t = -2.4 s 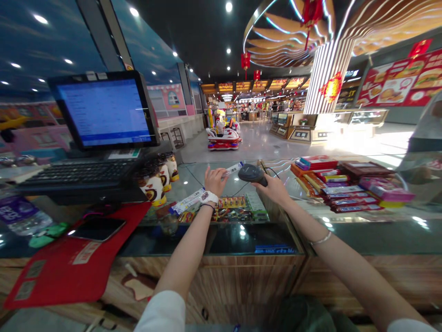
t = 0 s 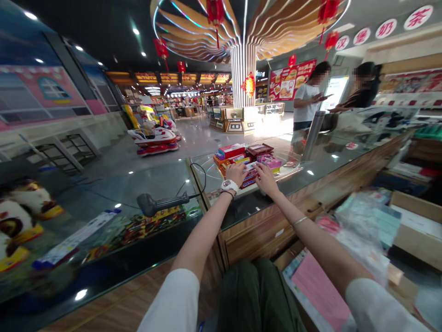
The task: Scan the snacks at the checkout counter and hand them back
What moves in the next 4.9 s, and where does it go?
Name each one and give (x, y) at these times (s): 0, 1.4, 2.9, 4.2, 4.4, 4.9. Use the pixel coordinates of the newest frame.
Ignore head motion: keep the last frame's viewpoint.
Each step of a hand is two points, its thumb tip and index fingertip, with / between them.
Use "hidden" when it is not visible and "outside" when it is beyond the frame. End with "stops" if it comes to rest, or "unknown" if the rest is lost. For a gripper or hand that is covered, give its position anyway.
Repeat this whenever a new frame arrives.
white and blue candy stick: (79, 233) (79, 233) (93, 242) (97, 223) (109, 208) (148, 189)
left hand: (248, 171)/(247, 170) (234, 184)/(234, 173) (94, 248)/(97, 236) (90, 236)/(92, 231) (97, 220)/(103, 214) (139, 196)/(143, 189)
right hand: (257, 177)/(251, 165) (241, 182)/(239, 172) (117, 244)/(104, 228) (117, 224)/(100, 209) (131, 208)/(114, 195) (157, 190)/(152, 184)

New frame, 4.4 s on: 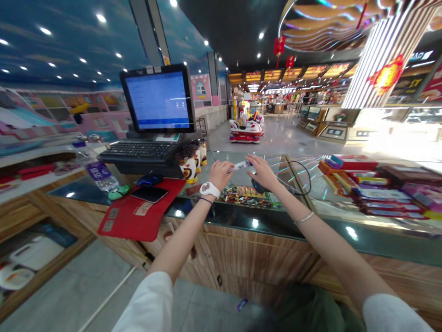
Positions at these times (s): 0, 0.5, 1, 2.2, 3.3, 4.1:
black barcode scanner: (260, 185) (260, 185) (260, 185) (263, 182) (274, 166) (270, 169)
white and blue candy stick: (238, 166) (265, 162) (272, 163) (259, 161) (255, 158) (255, 157)
left hand: (233, 171)/(235, 168) (258, 165)/(262, 161) (266, 166)/(269, 163) (253, 163)/(256, 161) (250, 162)/(252, 159) (250, 161)/(252, 159)
right hand: (249, 172)/(243, 158) (271, 166)/(267, 159) (277, 167)/(274, 161) (266, 195)/(264, 176) (273, 175)/(279, 171) (271, 180)/(271, 172)

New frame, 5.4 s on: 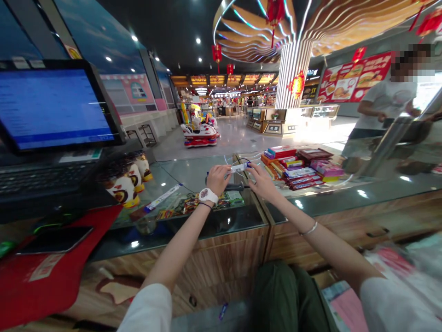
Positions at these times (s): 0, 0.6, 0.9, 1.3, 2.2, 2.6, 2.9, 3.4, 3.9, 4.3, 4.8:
white and blue candy stick: (238, 168) (290, 169) (302, 166) (305, 167) (303, 168) (299, 171) stops
left hand: (231, 173)/(232, 171) (282, 173)/(284, 171) (295, 170)/(296, 167) (300, 169)/(301, 168) (299, 175)/(302, 169) (280, 177)/(282, 168) (274, 180)/(276, 170) (289, 186)/(290, 176) (304, 194)/(303, 186) stops
right hand: (250, 179)/(244, 170) (298, 184)/(294, 170) (309, 180)/(306, 167) (305, 179)/(305, 167) (301, 179)/(302, 169) (299, 180)/(298, 169) (299, 180)/(299, 169) (306, 180)/(304, 170) (310, 190)/(308, 181) stops

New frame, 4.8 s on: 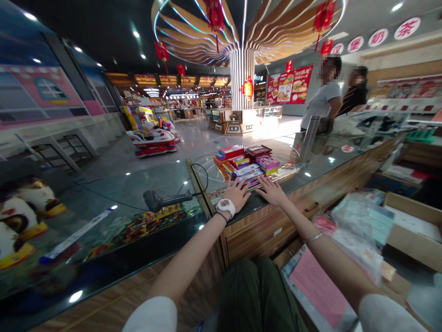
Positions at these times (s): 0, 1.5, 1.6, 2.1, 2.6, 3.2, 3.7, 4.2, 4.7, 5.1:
white and blue candy stick: (79, 234) (79, 234) (79, 234) (79, 234) (94, 236) (101, 236) (109, 217) (156, 185) (171, 180) (171, 182)
left hand: (250, 193)/(250, 184) (211, 196)/(211, 185) (197, 199)/(197, 188) (113, 228)/(112, 216) (85, 244)/(88, 232) (90, 246)/(100, 239) (95, 233)/(106, 220) (137, 200)/(149, 189) (152, 193)/(166, 182) (160, 196)/(169, 185)
right hand: (257, 190)/(257, 178) (219, 195)/(214, 180) (205, 199)/(200, 184) (136, 228)/(124, 214) (110, 241)/(93, 228) (113, 242)/(108, 228) (127, 219)/(109, 208) (163, 189)/(163, 175) (177, 174)/(181, 178) (173, 179)/(183, 176)

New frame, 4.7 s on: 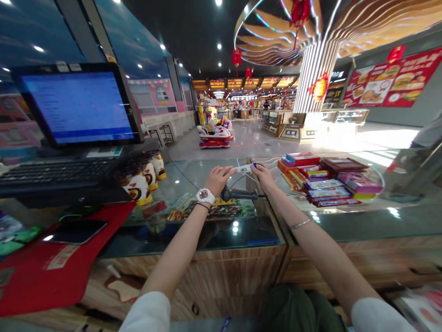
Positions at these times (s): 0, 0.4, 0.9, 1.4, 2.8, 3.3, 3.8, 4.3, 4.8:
black barcode scanner: (231, 193) (231, 193) (231, 193) (229, 191) (242, 172) (243, 172) (235, 184) (234, 189) (239, 188)
white and blue candy stick: (242, 170) (243, 172) (240, 172) (230, 169) (222, 165) (222, 165) (225, 167) (233, 167) (282, 170)
left hand: (225, 177)/(237, 170) (230, 181)/(239, 174) (225, 178)/(235, 173) (216, 175)/(225, 171) (213, 176)/(218, 170) (213, 176)/(219, 170) (213, 175)/(220, 170) (219, 177)/(228, 171) (271, 179)/(277, 175)
right hand: (251, 166)/(250, 170) (248, 170)/(253, 168) (248, 168)/(249, 167) (238, 202)/(236, 177) (244, 181)/(248, 177) (244, 181)/(248, 177) (242, 194)/(239, 184) (242, 195)/(239, 185) (291, 187)/(284, 174)

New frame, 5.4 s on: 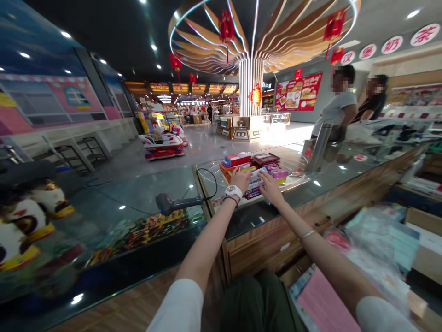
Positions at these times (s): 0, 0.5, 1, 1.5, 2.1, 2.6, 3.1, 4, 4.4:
white and blue candy stick: (254, 173) (256, 177) (254, 177) (259, 188) stops
white and brown snack pouch: (10, 240) (10, 240) (10, 240) (10, 240) (10, 240) (10, 240) (2, 255) (83, 211) (146, 192)
left hand: (250, 179)/(254, 176) (251, 179)/(255, 178) (252, 180)/(253, 174) (227, 184)/(228, 174) (123, 221)/(120, 206) (7, 265)/outside (6, 273)/outside (100, 219)/(57, 204) (144, 207)/(144, 185)
right hand: (261, 185)/(256, 174) (257, 185)/(254, 177) (256, 185)/(254, 175) (237, 189)/(235, 174) (142, 224)/(131, 203) (54, 261)/(43, 233) (31, 270)/(34, 231) (101, 233)/(92, 199) (160, 196)/(153, 175)

